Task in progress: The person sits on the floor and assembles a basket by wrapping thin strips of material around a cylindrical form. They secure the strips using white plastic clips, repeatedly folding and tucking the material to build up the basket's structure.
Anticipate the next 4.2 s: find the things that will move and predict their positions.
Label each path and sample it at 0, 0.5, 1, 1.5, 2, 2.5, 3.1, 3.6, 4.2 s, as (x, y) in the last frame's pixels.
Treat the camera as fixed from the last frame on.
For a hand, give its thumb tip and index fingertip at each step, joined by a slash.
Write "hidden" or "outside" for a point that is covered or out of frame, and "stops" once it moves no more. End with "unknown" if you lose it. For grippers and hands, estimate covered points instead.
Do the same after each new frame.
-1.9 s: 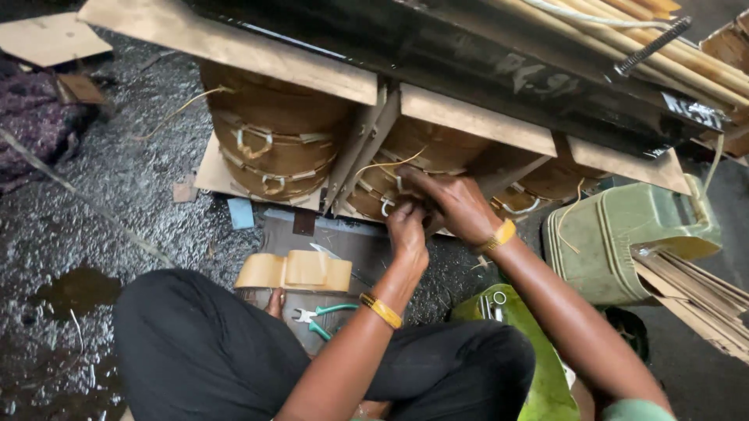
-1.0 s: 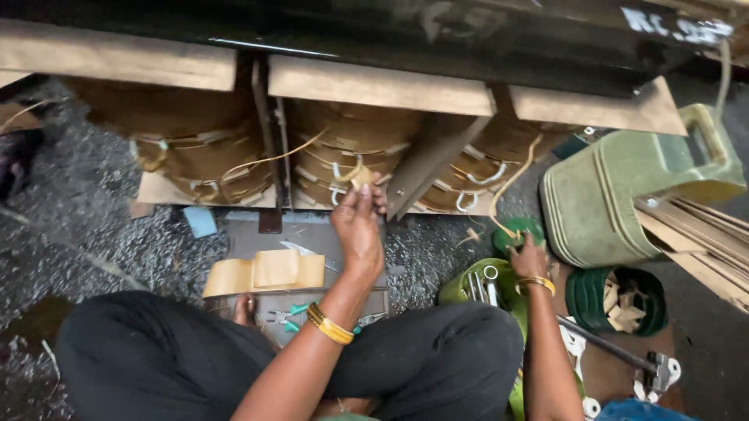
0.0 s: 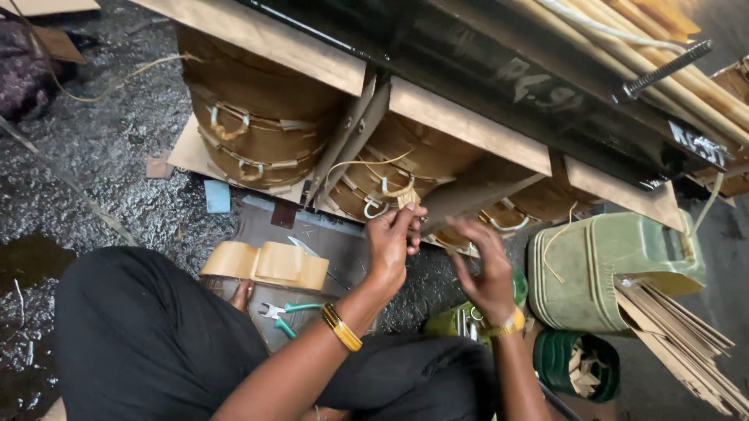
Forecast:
short tan paper wrapping strip: (406, 196) (396, 192) (396, 190) (398, 188) (399, 185) (399, 190) (398, 195) (398, 191) (388, 188)
left hand: (412, 207)/(424, 213) (408, 214)/(415, 217) (407, 201)/(407, 190) (413, 211)/(406, 198) (410, 195)/(412, 192) (392, 211)/(385, 196) (395, 196)/(400, 204) (389, 196)/(393, 193) (381, 207)/(399, 183)
right hand: (454, 257)/(462, 232) (413, 218)/(401, 194) (414, 218)/(406, 207) (418, 194)/(420, 195) (427, 218)/(420, 203) (413, 200)/(401, 185) (424, 209)/(426, 198) (400, 227)/(407, 210) (379, 212)/(387, 194)

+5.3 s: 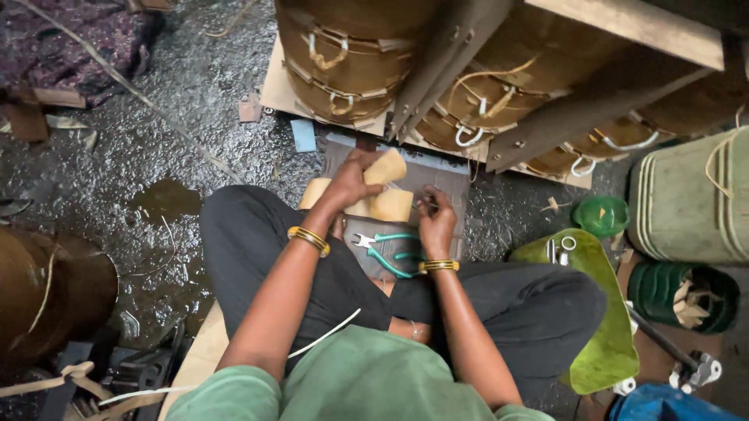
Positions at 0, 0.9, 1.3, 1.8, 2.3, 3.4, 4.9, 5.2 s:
folded stack of tan paper: (385, 168) (402, 178) (397, 183) (386, 215) (371, 207) stops
long tan paper strip: hidden hidden (436, 189) (556, 237) (587, 296) (549, 317) (531, 329) (534, 329)
wide tan paper offcut: hidden hidden hidden hidden (468, 241) (440, 270) (456, 181) (456, 181)
left hand: (388, 187)/(390, 146) (406, 196)/(396, 140) (402, 199)/(388, 136) (367, 213)/(389, 188) (537, 292)/(542, 271) (457, 253)/(456, 236) (496, 294)/(515, 304) (505, 292)/(524, 310)
right hand: (419, 202)/(425, 185) (395, 203)/(401, 208) (429, 194)/(431, 200) (595, 253)/(603, 246) (598, 312)/(595, 304) (602, 351)/(598, 343) (575, 363)/(570, 354) (577, 364)/(567, 353)

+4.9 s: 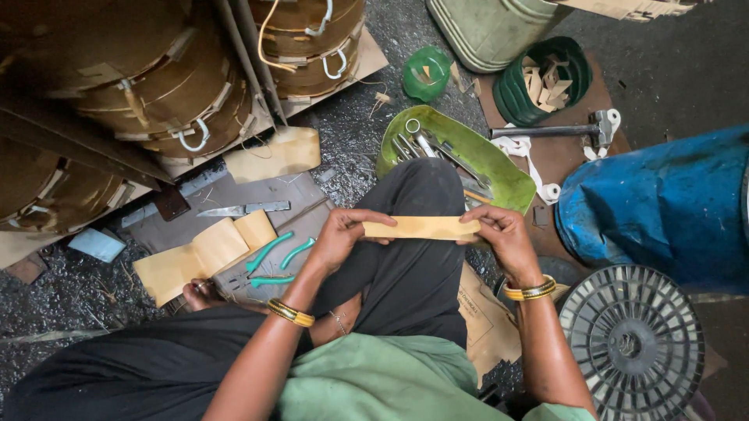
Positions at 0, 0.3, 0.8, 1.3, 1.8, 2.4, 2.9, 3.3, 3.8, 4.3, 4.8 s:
long tan paper strip: (420, 228) (418, 229) (435, 228) (404, 242) (302, 282) (298, 241) (307, 224) (289, 234) (287, 226) (297, 200) (292, 187)
left hand: (371, 226)/(390, 221) (366, 223)/(390, 225) (393, 234)/(408, 231) (381, 246)/(375, 237) (276, 304)/(280, 294) (266, 254)/(279, 245) (276, 192)/(270, 170) (250, 200)/(253, 176) (250, 197)/(247, 178) (214, 150)/(199, 129) (210, 138)/(208, 126)
right hand: (475, 223)/(465, 220) (477, 222)/(464, 220) (484, 208)/(483, 190) (386, 186)/(393, 148) (432, 89)/(426, 43) (439, 71)/(427, 43) (324, 182)/(286, 167) (310, 181)/(271, 189) (295, 172)/(264, 160) (281, 164)/(280, 169) (272, 157)/(268, 157)

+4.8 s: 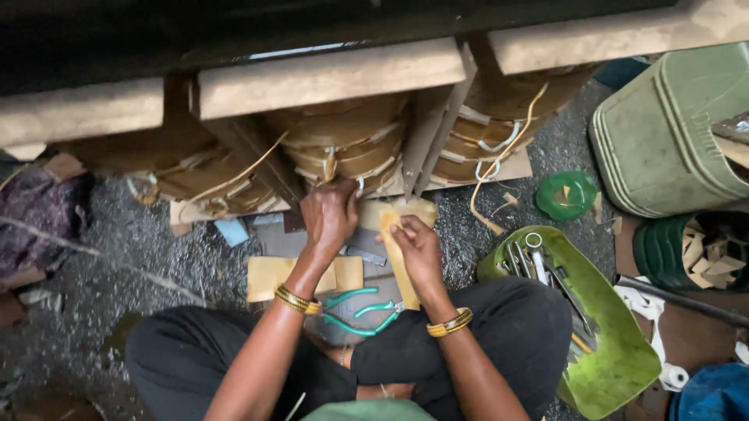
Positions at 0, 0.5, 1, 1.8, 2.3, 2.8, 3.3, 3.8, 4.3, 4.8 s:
long tan paper strip: (398, 260) (355, 241) (363, 233) (364, 207) (366, 201) (368, 195) (372, 191) (375, 176) (376, 172) (360, 173)
left hand: (353, 196)/(356, 186) (324, 194)/(318, 177) (340, 188)/(335, 181) (335, 204)/(338, 191) (350, 209)/(353, 197) (356, 193)/(349, 186) (358, 212)/(356, 186) (364, 188)/(354, 182) (366, 203)/(360, 194) (348, 190)/(345, 181)
right hand: (393, 227)/(389, 225) (352, 205)/(343, 197) (356, 200)/(348, 187) (362, 201)/(352, 199) (369, 196)/(362, 197) (366, 194)/(362, 192) (373, 195)/(380, 192) (389, 188)/(387, 174) (372, 194)/(355, 178) (383, 200)/(355, 184)

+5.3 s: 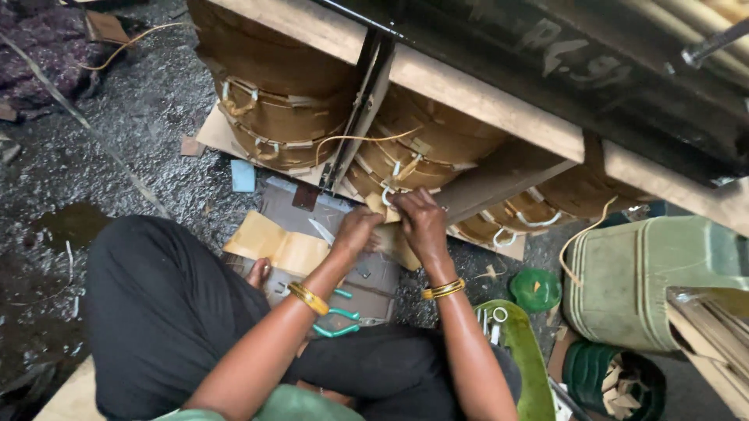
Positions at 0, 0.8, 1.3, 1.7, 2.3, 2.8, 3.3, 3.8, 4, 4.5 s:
long tan paper strip: (380, 207) (396, 225) (397, 225) (398, 227) (391, 172) (410, 185) (392, 200) (384, 213) (381, 215) (378, 220)
left hand: (382, 216)/(381, 219) (402, 218)/(390, 224) (406, 218)/(395, 230) (404, 212)/(397, 226) (392, 188)/(391, 189) (393, 196)/(388, 189) (373, 207)/(385, 187) (382, 222)/(372, 212) (382, 226)/(375, 199) (392, 223)/(372, 226)
right hand: (400, 211)/(393, 200) (402, 203)/(395, 193) (403, 211)/(391, 196) (414, 214)/(401, 198) (401, 200)/(412, 197) (392, 207)/(396, 192) (393, 203)/(387, 195) (395, 204)/(389, 207) (393, 203)/(387, 208) (393, 207)/(393, 197)

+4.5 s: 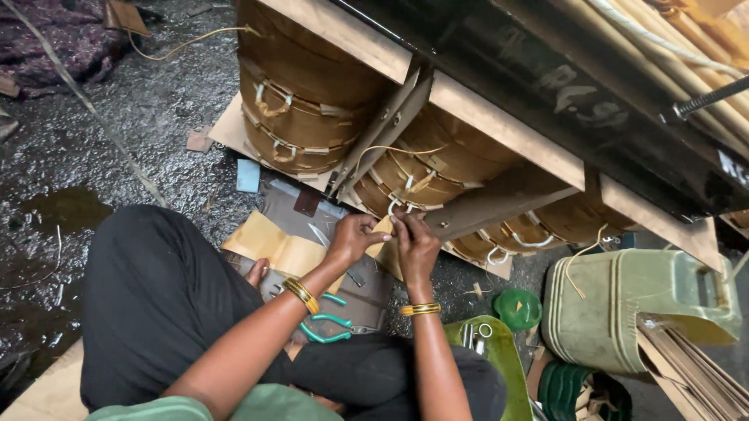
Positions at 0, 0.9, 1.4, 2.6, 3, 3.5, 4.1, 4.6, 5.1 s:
long tan paper strip: (382, 232) (401, 204) (408, 211) (396, 213) (406, 209) (392, 213) (385, 219) stops
left hand: (393, 235)/(374, 236) (398, 209)/(400, 205) (395, 208)/(391, 205) (383, 199)/(389, 203) (401, 207)/(400, 205) (389, 203)/(397, 204) (378, 213)/(377, 207) (373, 212)/(371, 208) (367, 215)/(370, 210)
right hand: (397, 220)/(398, 211) (398, 213)/(399, 214) (387, 228)/(403, 208) (398, 219)/(403, 210) (404, 219)/(417, 213) (391, 212)/(389, 212) (382, 257)/(402, 226) (518, 316)/(537, 296) (517, 308)/(530, 299)

